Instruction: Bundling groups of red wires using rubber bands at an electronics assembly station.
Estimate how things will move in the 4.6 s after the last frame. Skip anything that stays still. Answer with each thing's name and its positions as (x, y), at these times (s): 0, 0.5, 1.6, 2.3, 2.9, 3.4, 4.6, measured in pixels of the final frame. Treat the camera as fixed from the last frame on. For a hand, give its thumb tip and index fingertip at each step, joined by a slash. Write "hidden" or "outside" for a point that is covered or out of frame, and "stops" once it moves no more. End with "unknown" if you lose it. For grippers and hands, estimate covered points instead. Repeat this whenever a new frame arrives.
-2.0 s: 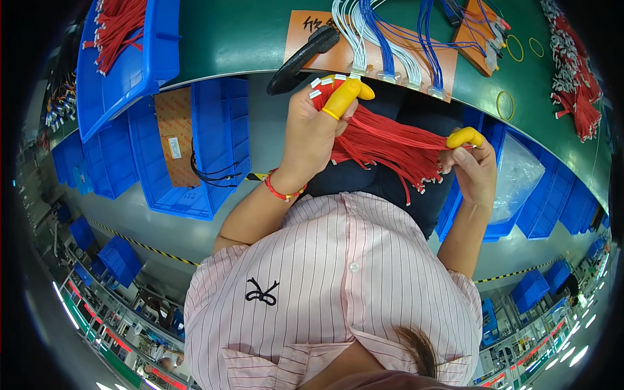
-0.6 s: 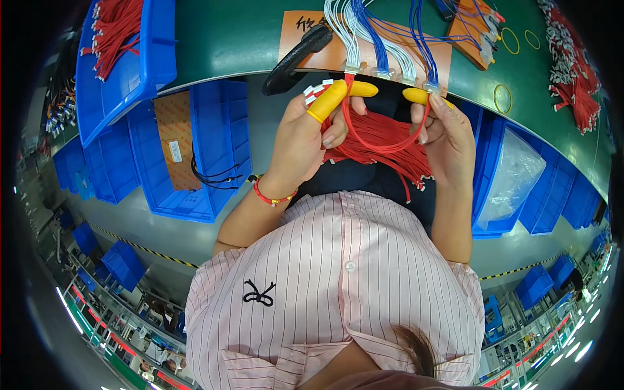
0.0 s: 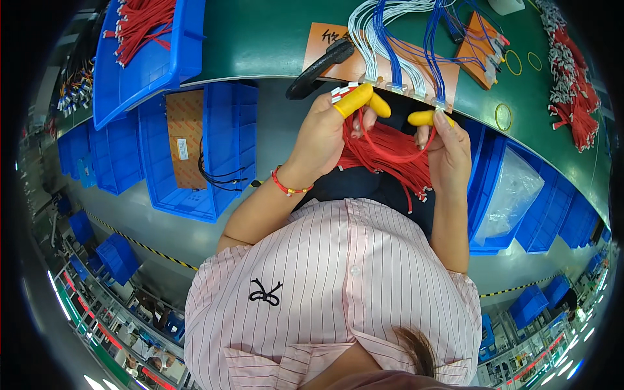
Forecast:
bunch of red wires with white connectors: (347, 109) (317, 130) (337, 108) (333, 113) (334, 116) (346, 111) (341, 114)
left hand: (358, 93)/(378, 109) (324, 121)/(346, 122) (359, 95)/(368, 100) (346, 93)/(371, 106) (344, 97)/(371, 101) (359, 85)/(383, 100) (358, 105)/(373, 107)
right hand: (442, 119)/(419, 125) (377, 121)/(380, 113) (442, 143)/(429, 138) (440, 115)/(423, 112) (447, 115)/(428, 112) (382, 124)/(386, 115) (435, 146)/(428, 137)

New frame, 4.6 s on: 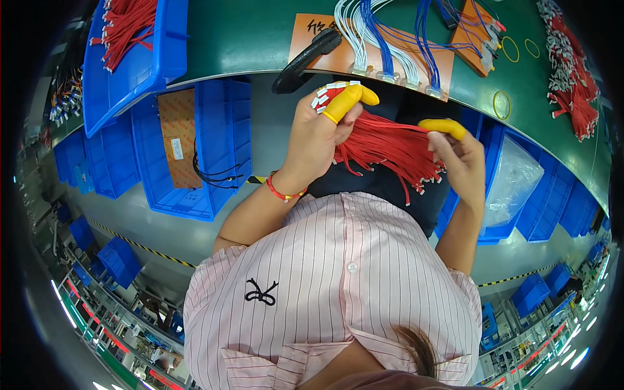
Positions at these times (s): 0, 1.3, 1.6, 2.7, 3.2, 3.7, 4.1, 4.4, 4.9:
bunch of red wires with white connectors: (331, 105) (324, 103) (320, 106) (323, 108) (336, 96) (356, 144) (336, 143) (338, 118) (329, 101)
red wire with white connectors: (395, 125) (387, 149) (387, 149) (389, 152) (392, 152) (412, 158) hidden hidden hidden
red wire with white connectors: hidden hidden hidden hidden hidden (382, 110) (393, 123) (384, 128) (400, 129)
left hand: (349, 95)/(365, 97) (341, 84)/(364, 86) (333, 92)/(359, 96) (333, 89)/(361, 97) (352, 77)/(375, 91) (372, 128)/(383, 148) (351, 131)/(365, 130) (356, 104)/(374, 103) (351, 94)/(362, 93)
right hand: (431, 136)/(425, 127) (433, 106)/(416, 104) (434, 105)/(415, 106) (443, 103)/(421, 101) (376, 116)/(383, 108) (391, 111)/(388, 111) (402, 116)/(398, 117) (386, 135)/(389, 126) (451, 144)/(444, 134)

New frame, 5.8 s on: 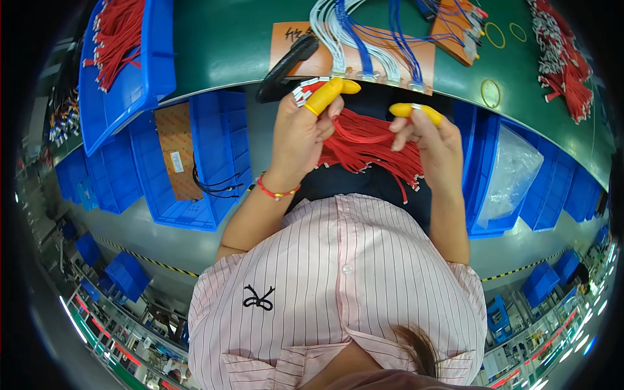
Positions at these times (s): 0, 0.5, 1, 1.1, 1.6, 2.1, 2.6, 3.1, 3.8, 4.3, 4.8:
bunch of red wires with white connectors: (312, 101) (309, 123) (309, 123) (309, 121) (322, 103) (338, 131) (317, 141) (331, 128) (303, 109) (313, 102) (311, 99)
red wire with white connectors: (366, 140) (369, 141) (369, 149) (371, 149) (381, 149) (397, 155) hidden hidden hidden hidden hidden
red wire with white connectors: hidden hidden hidden hidden hidden hidden (381, 115) (379, 120) (389, 124) (385, 148) (374, 150)
red wire with white connectors: hidden hidden hidden hidden hidden hidden hidden hidden (445, 111) (463, 123) (440, 97)
left hand: (327, 87)/(346, 86) (323, 109)/(344, 105) (317, 106)/(344, 110) (318, 103)/(345, 108) (333, 86)/(358, 90) (349, 109)/(366, 124) (337, 131)/(356, 129) (351, 118)/(367, 105) (317, 95)/(343, 94) (337, 90)/(347, 92) (327, 85)/(345, 84)
right hand: (424, 114)/(400, 111) (419, 102)/(399, 99) (424, 96)/(404, 99) (426, 96)/(405, 98) (362, 120)/(368, 106) (360, 119)/(364, 113) (386, 120)/(385, 115) (369, 125)/(378, 113) (440, 126)/(434, 115) (446, 152)/(436, 139) (423, 104)/(409, 100)

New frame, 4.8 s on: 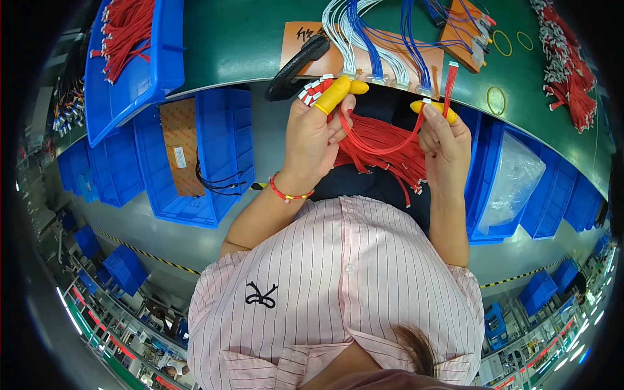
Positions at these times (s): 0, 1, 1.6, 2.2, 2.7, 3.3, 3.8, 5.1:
bunch of red wires with white connectors: (320, 99) (311, 112) (322, 125) (329, 99) (324, 108) (312, 109) (319, 102) (331, 121)
red wire with white connectors: (447, 102) (449, 99) (450, 103) (433, 101) (433, 119) (376, 128) (379, 134) (399, 135)
left hand: (336, 86)/(354, 86) (335, 109)/(346, 95) (322, 89)/(357, 99) (342, 77)/(369, 93) (348, 104)/(364, 103) (333, 101)/(354, 107) (344, 95)/(356, 95) (346, 112)/(366, 118)
right hand: (430, 108)/(416, 104) (430, 104)/(420, 105) (434, 104)/(425, 107) (428, 111)/(412, 105) (420, 128)/(406, 123) (396, 134)/(382, 132) (400, 155)/(395, 147) (461, 151)/(452, 136)

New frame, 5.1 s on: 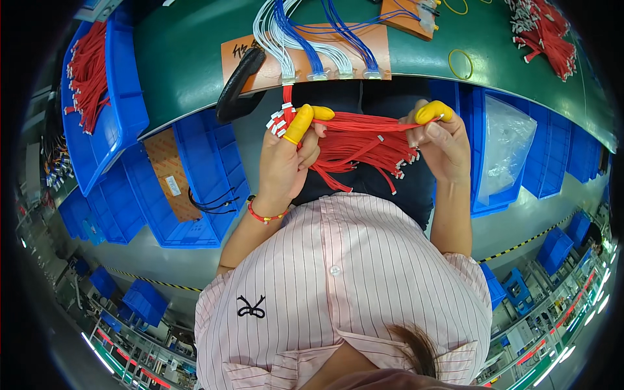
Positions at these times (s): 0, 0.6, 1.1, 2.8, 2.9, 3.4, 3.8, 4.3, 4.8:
bunch of red wires with white connectors: (289, 127) (266, 131) (268, 141) stops
red wire with white connectors: (359, 125) (339, 141) (339, 145) (340, 145) (340, 145) (339, 146) (341, 149) (338, 144) (339, 145)
left hand: (301, 115)/(323, 115) (273, 118)/(293, 102) (251, 112)/(296, 112) (259, 113)/(287, 104) (257, 113)/(285, 103) (263, 116)/(289, 104) stops
right hand: (430, 126)/(417, 113) (383, 90)/(367, 92) stops

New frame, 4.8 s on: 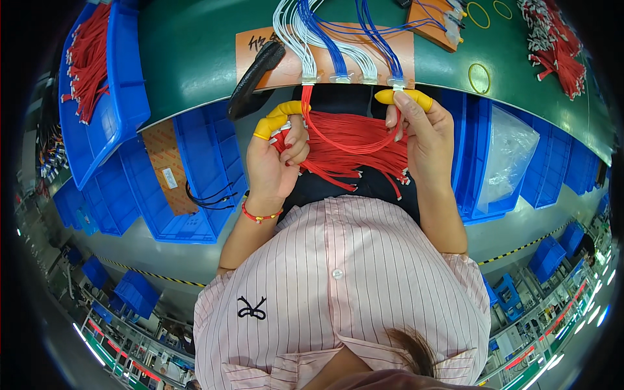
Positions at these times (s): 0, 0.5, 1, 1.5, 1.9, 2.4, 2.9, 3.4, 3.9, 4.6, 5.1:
bunch of red wires with white connectors: (281, 141) (284, 141) (287, 140) (322, 151) (319, 171) (256, 212) (196, 253) (97, 89) hidden hidden hidden
red wire with white connectors: (353, 150) (355, 155) (360, 147) (351, 175) (312, 198) (250, 243) hidden hidden hidden hidden hidden
red wire with white connectors: hidden hidden hidden hidden hidden hidden hidden hidden (359, 155) (360, 125) (356, 143)
left hand: (278, 114)/(303, 105) (281, 114)/(306, 106) (276, 104)/(297, 106) (312, 92)/(330, 113) (270, 114)/(290, 153) (150, 166)/(172, 203) (87, 296)/(106, 298) (79, 40)/(93, 24) (272, 145)/(288, 130) (307, 101)/(323, 99) (305, 91)/(322, 93)
right hand: (402, 96)/(384, 95) (410, 91)/(388, 94) (401, 106)/(378, 105) (384, 129)/(370, 137) (367, 178)/(379, 126) (338, 180)/(329, 163) (341, 178)/(339, 160) (342, 171)/(345, 164) (354, 151)/(350, 147) (412, 128)/(400, 121) (408, 110)/(390, 104)

